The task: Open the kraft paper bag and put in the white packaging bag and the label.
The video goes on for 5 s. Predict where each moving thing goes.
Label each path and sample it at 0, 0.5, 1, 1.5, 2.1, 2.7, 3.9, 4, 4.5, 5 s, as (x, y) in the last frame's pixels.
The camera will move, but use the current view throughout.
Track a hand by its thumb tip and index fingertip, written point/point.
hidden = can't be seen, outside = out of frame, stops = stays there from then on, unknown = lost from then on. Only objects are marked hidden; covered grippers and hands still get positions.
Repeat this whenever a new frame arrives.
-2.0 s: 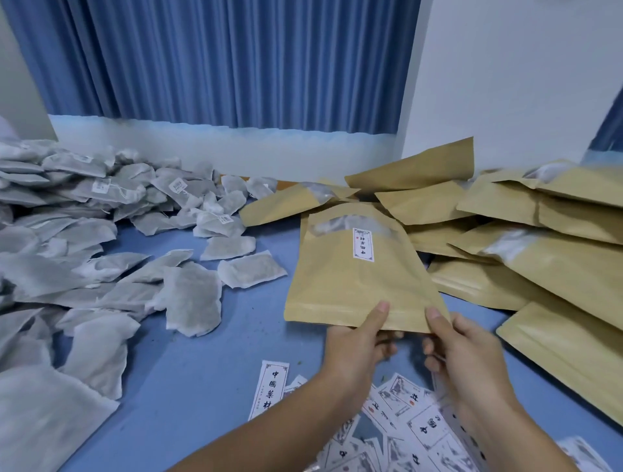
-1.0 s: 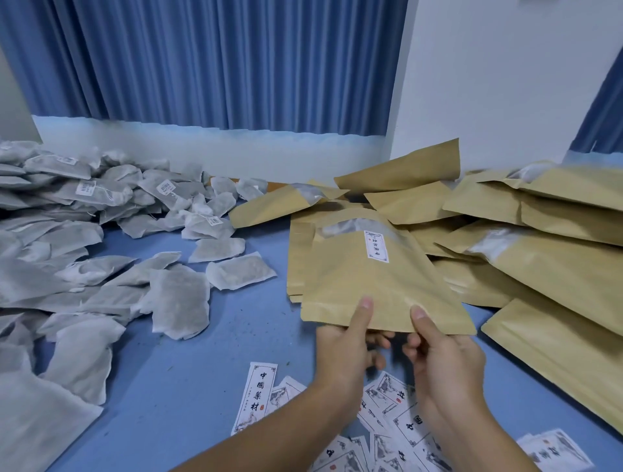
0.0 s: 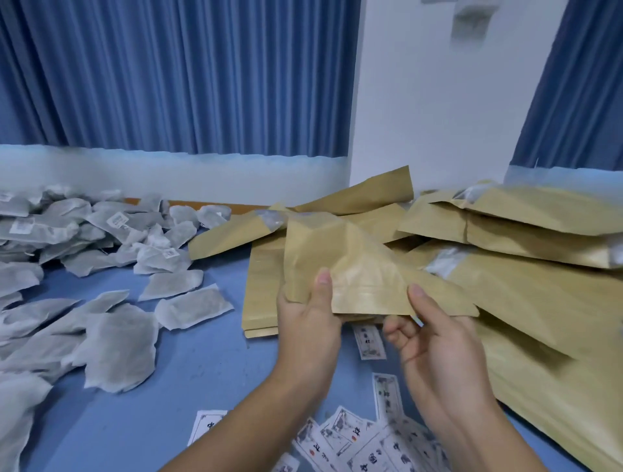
kraft paper bag: (360, 268) (516, 176) (478, 175) stops
kraft paper bag: (265, 284) (265, 284) (265, 284) (294, 275) (303, 272) (304, 282) (288, 277) (290, 271) (288, 253) (298, 267)
left hand: (326, 270)/(320, 255) (466, 178)/(464, 177) (453, 205)/(459, 201) (323, 328)/(307, 286) (270, 293)/(270, 292) (288, 303)/(290, 322) (288, 325)/(292, 348) (277, 320)/(277, 339) (292, 305)/(299, 292) (322, 257)/(334, 248)
right hand: (406, 288)/(396, 299) (539, 198)/(531, 205) (478, 202)/(475, 194) (324, 295)/(312, 285) (301, 298)/(317, 314) (288, 319)/(279, 318) (308, 315)/(312, 319) (329, 293)/(317, 301) (329, 287)/(317, 284) (340, 264)/(316, 236)

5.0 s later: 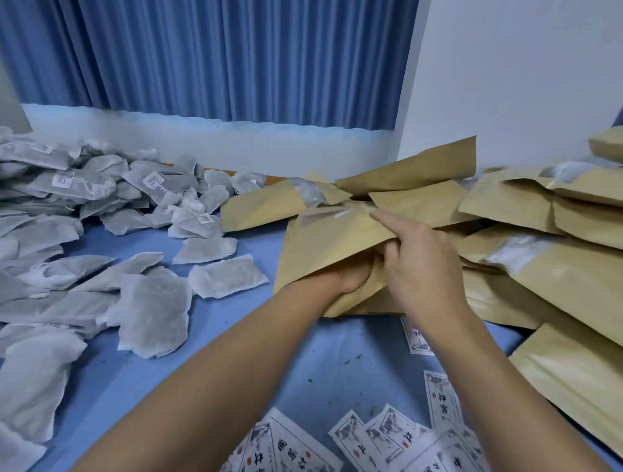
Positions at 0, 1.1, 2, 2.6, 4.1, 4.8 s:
kraft paper bag: (334, 243) (346, 239) (314, 229) (306, 221) (294, 231) (301, 227)
white sachet: (154, 312) (154, 312) (154, 312) (154, 312) (255, 292) (297, 269)
printed white label: (417, 338) (424, 298) (335, 242) hidden hidden hidden
left hand: (373, 234)/(386, 224) (392, 292)/(402, 282) (252, 280)/(248, 263) (313, 261)/(318, 253) (309, 262)/(318, 260) (274, 296)/(293, 261)
right hand: (399, 244)/(371, 208) (414, 247)/(381, 229) (368, 236)/(350, 228) (358, 235)/(341, 222) (328, 256)/(310, 249) (347, 250)/(326, 239)

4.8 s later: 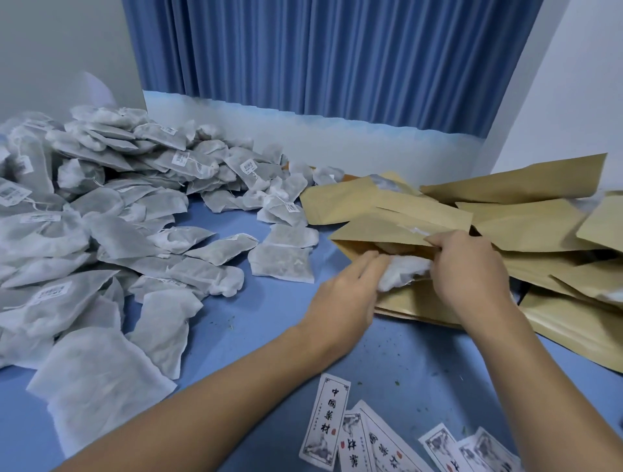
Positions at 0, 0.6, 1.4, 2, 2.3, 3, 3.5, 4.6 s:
kraft paper bag: (399, 230) (412, 223) (408, 219) (404, 225) (406, 223) (425, 224) (421, 221) (406, 235)
white sachet: (401, 272) (413, 241) hidden hidden hidden hidden hidden hidden
white sachet: (282, 263) (282, 263) (425, 254) (394, 252) (399, 249) (453, 255) hidden hidden
white sachet: (292, 236) (292, 236) (292, 236) (300, 233) (332, 227) (413, 249) (443, 247) hidden
left hand: (366, 293)/(390, 262) (336, 240)/(340, 224) (398, 248)/(407, 241) (309, 235)/(299, 219) (335, 231)/(327, 241) (415, 267)/(417, 265) (413, 257)/(416, 257) (283, 228)/(286, 223)
right hand: (446, 260)/(422, 245) (458, 251)/(439, 232) (448, 254)/(431, 250) (457, 252)/(432, 239) (459, 253)/(436, 239) (498, 246)/(481, 232) (490, 246)/(467, 228) (461, 245)/(445, 233)

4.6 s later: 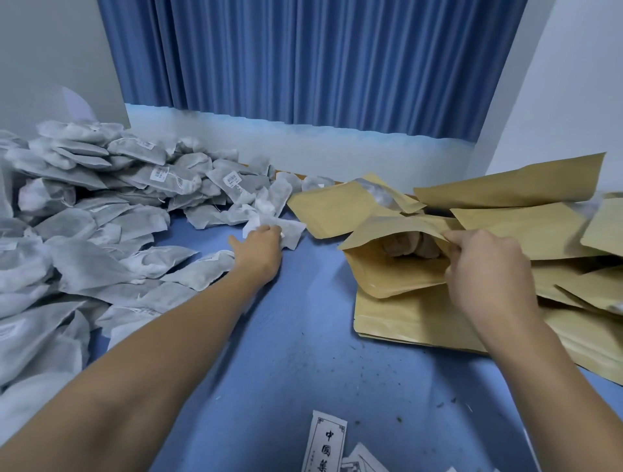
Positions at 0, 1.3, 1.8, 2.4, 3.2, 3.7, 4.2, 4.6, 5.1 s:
kraft paper bag: (401, 248) (411, 239) (445, 269) (443, 312) (430, 347) (434, 351) (456, 353) (501, 358) (517, 369)
left hand: (271, 244)/(274, 238) (436, 251)/(440, 262) (424, 355)/(411, 358) (392, 323)/(411, 331) (465, 382)/(457, 373) (483, 395)/(473, 396) (469, 387)/(467, 388) (440, 358)/(435, 370) (426, 357)/(461, 446)
right hand: (461, 259)/(443, 246) (463, 263)/(438, 254) (525, 266)/(474, 219) (484, 377)/(469, 365) (511, 397)/(491, 399) (506, 396)/(496, 406) (504, 395)/(496, 406) (522, 390)/(530, 411) (468, 401)/(468, 401)

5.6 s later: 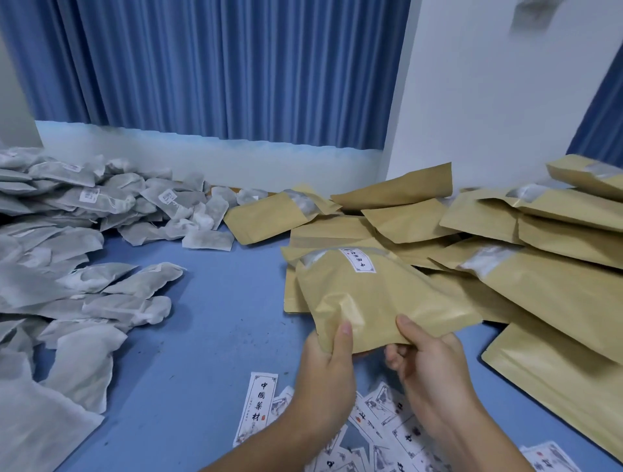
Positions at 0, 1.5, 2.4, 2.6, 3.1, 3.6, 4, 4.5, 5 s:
kraft paper bag: (375, 294) (487, 187) stops
kraft paper bag: (336, 238) (337, 260) (326, 263) (321, 261) (322, 262) (311, 257) (335, 266) (335, 264) (315, 257)
printed white label: (414, 374) (414, 374) (414, 374) (414, 374) (414, 374) (414, 374) (414, 374) (413, 376) (352, 326)
left hand: (345, 316)/(358, 317) (318, 314)/(313, 299) (295, 289)/(305, 304) (315, 301)/(318, 318) (342, 310)/(334, 311) (362, 272)/(366, 259) (425, 381)/(425, 343) (419, 368)/(413, 369) (335, 282)/(333, 264)
right hand: (397, 318)/(388, 318) (323, 326)/(328, 293) (331, 292)/(331, 299) (360, 263)/(358, 266) (368, 268)/(350, 261) (373, 260)/(351, 237) (386, 261)/(352, 239) (387, 259)/(357, 238) (360, 274)/(328, 253)

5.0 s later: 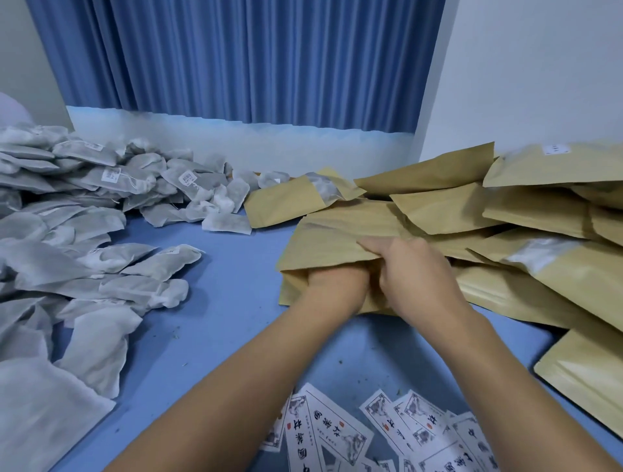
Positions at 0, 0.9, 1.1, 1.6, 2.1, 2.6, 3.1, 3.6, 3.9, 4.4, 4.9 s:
kraft paper bag: (341, 243) (302, 232) (309, 224) (314, 216) (307, 214) (302, 225) (302, 225) (314, 207) (310, 174) (306, 201) (307, 202)
white sachet: (165, 263) (152, 260) (179, 253) (230, 212) (264, 231) (293, 248) (293, 245) hidden hidden hidden hidden
white sachet: (148, 291) (148, 291) (148, 291) (148, 291) (148, 291) (148, 291) (188, 276) (309, 249) (306, 233) (303, 209) hidden
white sachet: (227, 223) (227, 223) (227, 223) (227, 223) (227, 223) (227, 223) (227, 223) (227, 223) (227, 223) (241, 230) (327, 225)
printed white label: (380, 322) (295, 248) hidden hidden hidden hidden hidden hidden hidden hidden hidden
left hand: (361, 272)/(359, 252) (204, 272)/(188, 251) (188, 276)/(188, 261) (246, 247)/(240, 235) (310, 254)/(310, 257) (242, 260)/(252, 249) (208, 301)/(209, 255) (297, 257)/(304, 255) (329, 197)/(326, 188) (235, 231)/(225, 224) (311, 231)/(308, 234)
right hand: (391, 264)/(355, 240) (311, 243)/(316, 259) (306, 236)/(320, 258) (316, 234)/(326, 255) (322, 236)/(319, 249) (314, 246)/(310, 239) (322, 238)/(304, 231) (337, 222)/(317, 222) (352, 185)/(340, 175) (339, 201)/(328, 191) (337, 207)/(319, 207)

